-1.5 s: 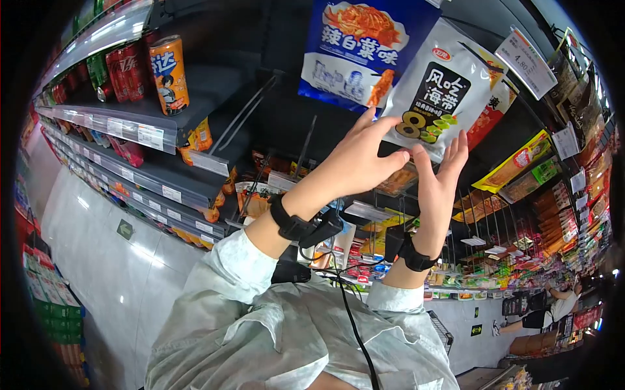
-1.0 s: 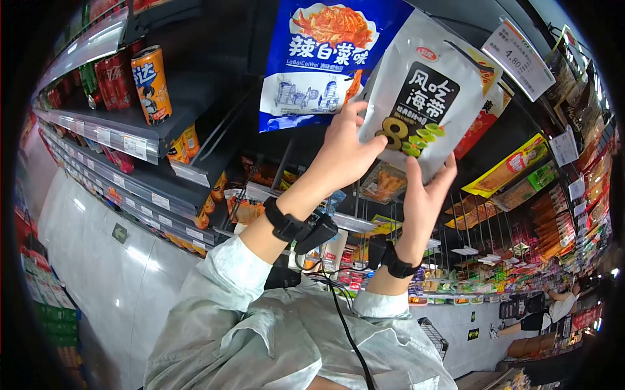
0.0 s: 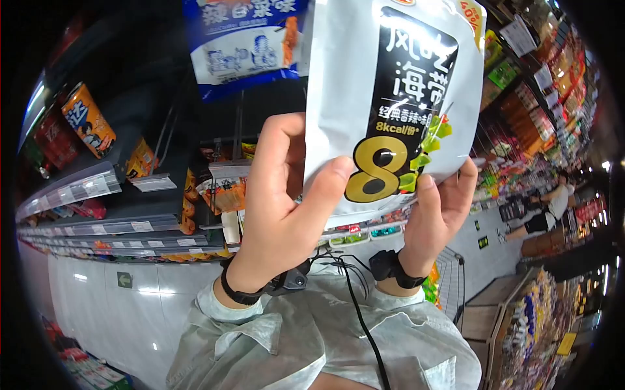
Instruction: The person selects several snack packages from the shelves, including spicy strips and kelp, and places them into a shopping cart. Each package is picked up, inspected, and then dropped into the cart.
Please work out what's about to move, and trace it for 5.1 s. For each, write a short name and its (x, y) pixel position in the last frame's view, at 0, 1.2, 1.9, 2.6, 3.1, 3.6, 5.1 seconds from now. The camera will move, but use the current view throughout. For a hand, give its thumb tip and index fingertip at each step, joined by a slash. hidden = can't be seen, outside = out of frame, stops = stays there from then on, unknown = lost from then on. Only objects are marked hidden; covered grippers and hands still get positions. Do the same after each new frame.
white kelp snack pouch: (395, 102) (410, 260) (422, 316) stops
left hand: (342, 162)/(328, 127) (441, 302)/(442, 287) (460, 329)/(463, 314) (409, 319)/(412, 301) (376, 307)/(378, 292) (413, 222)/(411, 208) (390, 205)/(392, 199)
right hand: (425, 179)/(451, 148) (457, 309)/(466, 300) (477, 327)/(481, 323) (454, 300)/(455, 297) (411, 280)/(410, 279) (433, 206)/(434, 203) (439, 172)/(429, 169)

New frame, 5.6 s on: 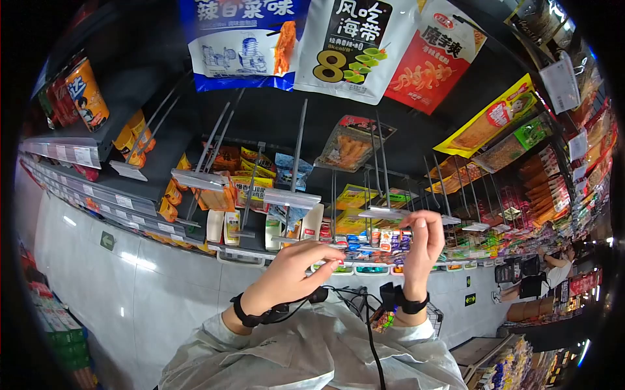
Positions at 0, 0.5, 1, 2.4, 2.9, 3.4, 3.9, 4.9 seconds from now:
white kelp snack pouch: (355, 41) (355, 41) (347, 29) (363, 207) (348, 309) (403, 346) (405, 329) (405, 329)
left hand: (334, 264)/(341, 258) (329, 147)/(315, 99) (311, 64)/(282, 43) (315, 275)/(312, 244) (370, 320)/(374, 312) (430, 351)/(430, 344) (430, 354)/(429, 345) (321, 332)/(324, 323)
right hand: (419, 218)/(412, 218) (383, 131)/(397, 104) (376, 94)/(389, 72) (390, 290)/(391, 273) (403, 338)/(404, 328) (433, 364)/(439, 359) (440, 363)/(445, 358) (376, 350)/(378, 342)

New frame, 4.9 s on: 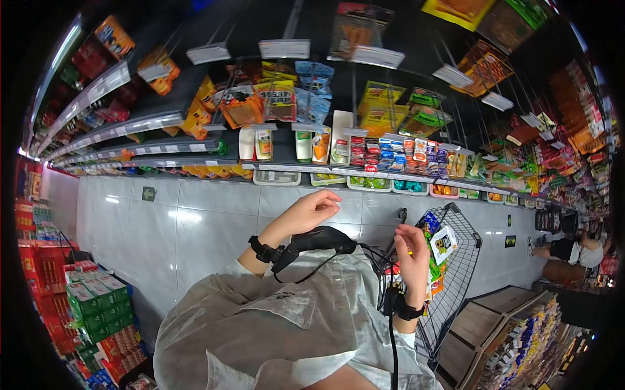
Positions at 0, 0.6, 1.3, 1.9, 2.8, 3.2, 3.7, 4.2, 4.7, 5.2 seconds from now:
yellow and red snack packet: (277, 101) (277, 101) (277, 101) (281, 102) (283, 106) (280, 116) (274, 147) (272, 167) (324, 220) (349, 254)
left hand: (336, 209)/(341, 202) (254, 206)/(259, 199) (247, 114)/(246, 110) (259, 93)/(261, 90) (263, 99)/(261, 97) (261, 96)/(255, 106) (247, 107)/(250, 131) (248, 161)/(245, 166) (273, 212)/(282, 207) (331, 265)/(337, 255)
right hand: (398, 238)/(401, 229) (315, 208)/(315, 199) (278, 108)/(282, 100) (314, 95)/(312, 89) (284, 95)/(284, 88) (283, 115)/(283, 115) (282, 124)/(281, 127) (283, 122)/(281, 117) (308, 214)/(314, 194) (348, 266)/(351, 260)

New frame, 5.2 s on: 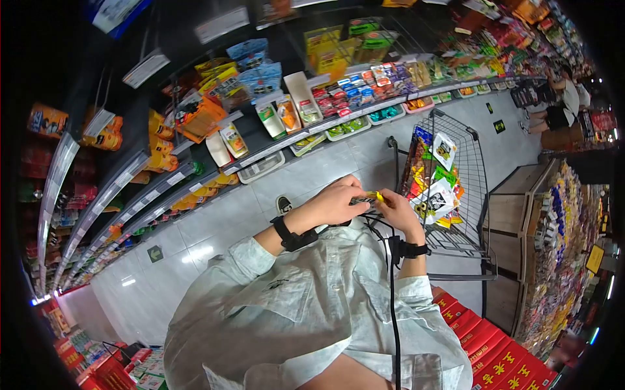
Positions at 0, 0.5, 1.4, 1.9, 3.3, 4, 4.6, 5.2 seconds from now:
yellow and red snack packet: (367, 198) (447, 191) (440, 193) stops
left hand: (364, 208)/(364, 196) (453, 231)/(459, 219) (426, 231)/(429, 223) (375, 234)/(380, 227) (393, 182)/(394, 177) (400, 154)/(400, 152) (376, 97)/(377, 94) (346, 48)/(335, 45)
right hand: (378, 204)/(377, 197) (472, 223)/(480, 213) (444, 233)/(447, 223) (414, 258)/(416, 253) (433, 201)/(433, 197) (428, 169)/(427, 166) (420, 115)/(418, 114) (366, 56)/(360, 49)

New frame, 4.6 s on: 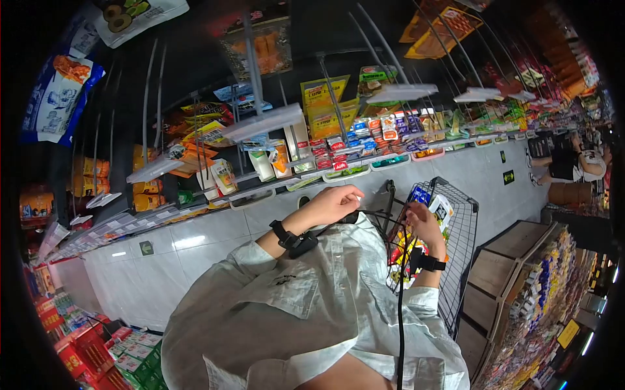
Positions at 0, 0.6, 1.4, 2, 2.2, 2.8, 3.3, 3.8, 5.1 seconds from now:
yellow spicy strip packet: (332, 119) (332, 119) (340, 118) (351, 146) (351, 151) (367, 195) (421, 246) (460, 274) hidden
left hand: (358, 205)/(361, 197) (340, 128)/(329, 117) (337, 127)/(324, 115) (342, 134)/(337, 141) (337, 136)/(339, 147) (358, 197)/(356, 199) (414, 248)/(415, 238) (438, 288)/(443, 279) (332, 207)/(336, 203)
right hand: (409, 213)/(409, 207) (366, 130)/(363, 115) (359, 130)/(355, 123) (371, 136)/(370, 139) (368, 144)/(366, 148) (380, 198)/(379, 197) (433, 252)/(431, 247) (454, 288)/(457, 283) (405, 229)/(404, 221)

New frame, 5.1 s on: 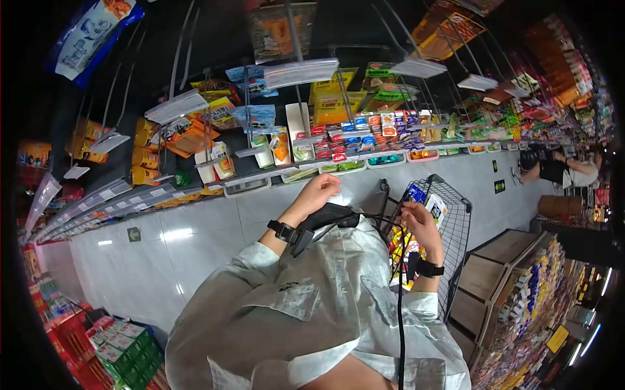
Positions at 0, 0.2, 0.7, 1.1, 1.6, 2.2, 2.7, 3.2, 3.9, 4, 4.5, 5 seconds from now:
yellow spicy strip packet: (338, 106) (338, 106) (338, 106) (341, 107) (340, 109) (339, 113) (347, 124) (356, 126) (353, 145) (355, 149) (366, 196) (399, 226)
left hand: (336, 187)/(340, 183) (331, 175)/(333, 172) (349, 108)/(337, 97) (338, 107)/(317, 92) (341, 106)/(328, 93) (341, 112)/(327, 107) (342, 110)/(337, 119) (350, 119)/(342, 128) (349, 141)/(342, 144) (349, 152)/(340, 156) (354, 201)/(350, 198) (398, 236)/(396, 221)
right hand: (406, 213)/(404, 206) (403, 186)/(401, 180) (370, 114)/(365, 104) (360, 109)/(362, 89) (361, 118)/(363, 94) (362, 120)/(362, 99) (367, 122)/(361, 111) (371, 123)/(368, 124) (370, 143)/(367, 141) (369, 148)/(365, 145) (384, 193)/(380, 189) (423, 231)/(425, 222)

